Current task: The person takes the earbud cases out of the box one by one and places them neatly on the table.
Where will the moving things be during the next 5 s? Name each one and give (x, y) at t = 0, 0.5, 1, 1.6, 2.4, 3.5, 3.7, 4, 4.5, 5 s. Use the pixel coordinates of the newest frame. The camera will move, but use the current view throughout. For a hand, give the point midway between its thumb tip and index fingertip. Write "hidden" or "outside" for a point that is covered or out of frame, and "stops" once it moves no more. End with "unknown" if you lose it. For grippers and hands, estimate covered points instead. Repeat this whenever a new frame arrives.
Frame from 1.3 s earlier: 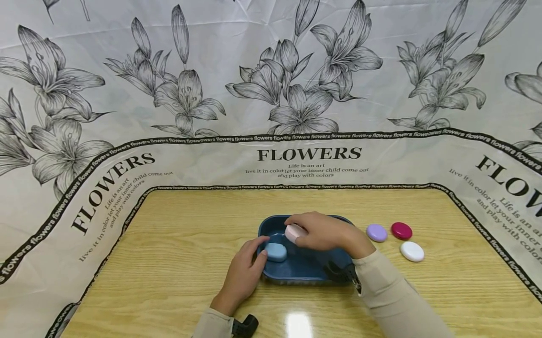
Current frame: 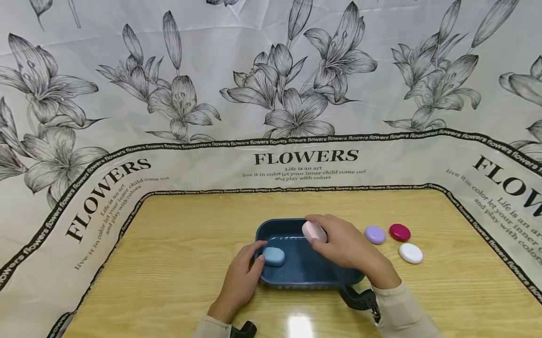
pale pink earbud case: (314, 232) (326, 232) (336, 230) (351, 227) (359, 228) (382, 232) (384, 234) (386, 238) (384, 242) (387, 245)
right hand: (316, 227) (330, 227) (337, 229) (352, 225) (360, 222) (383, 227) (384, 230) (384, 235) (384, 242) (386, 243)

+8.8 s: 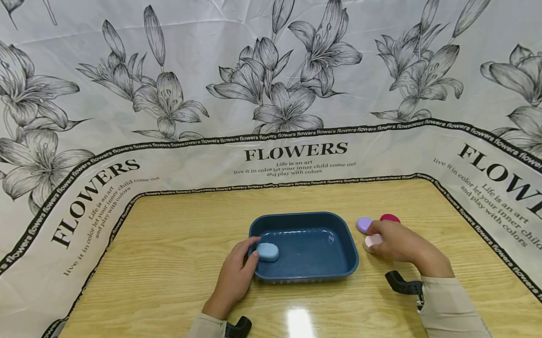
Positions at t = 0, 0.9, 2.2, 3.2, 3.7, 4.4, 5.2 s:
right hand: (375, 241) (375, 231) (349, 226) (323, 236) (316, 231) (298, 236) (285, 245)

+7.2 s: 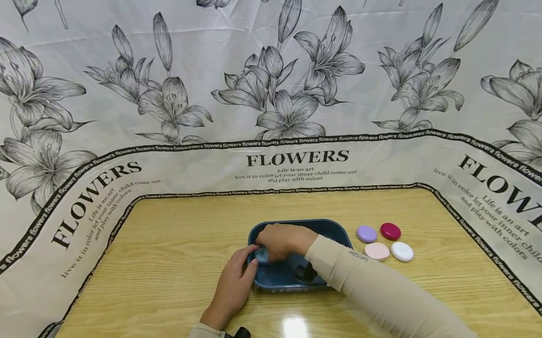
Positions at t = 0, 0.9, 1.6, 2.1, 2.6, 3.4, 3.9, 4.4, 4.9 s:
light blue earbud case: (263, 255) (264, 254) (264, 253) (265, 251) (270, 246) (286, 237) (298, 235) (311, 237) (320, 239)
right hand: (272, 254) (273, 251) (274, 250) (274, 251) (275, 242) (293, 231) (305, 229) (319, 230) (327, 231)

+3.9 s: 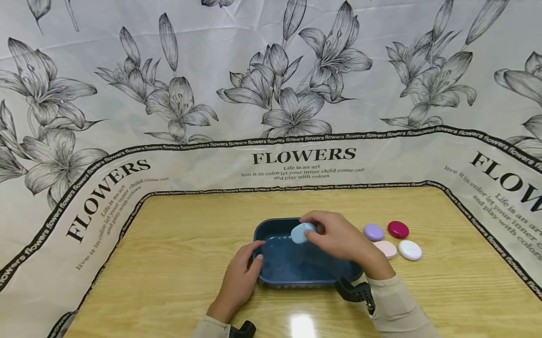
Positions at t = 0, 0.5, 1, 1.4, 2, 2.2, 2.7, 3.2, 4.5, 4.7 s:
light blue earbud case: (303, 233) (316, 235) (325, 237) (339, 237) (360, 243) (365, 243) (376, 243) (384, 251) (394, 265) (395, 270)
right hand: (310, 227) (324, 228) (332, 229) (339, 237) (360, 243) (366, 241) (380, 239) (387, 246) (394, 264) (396, 268)

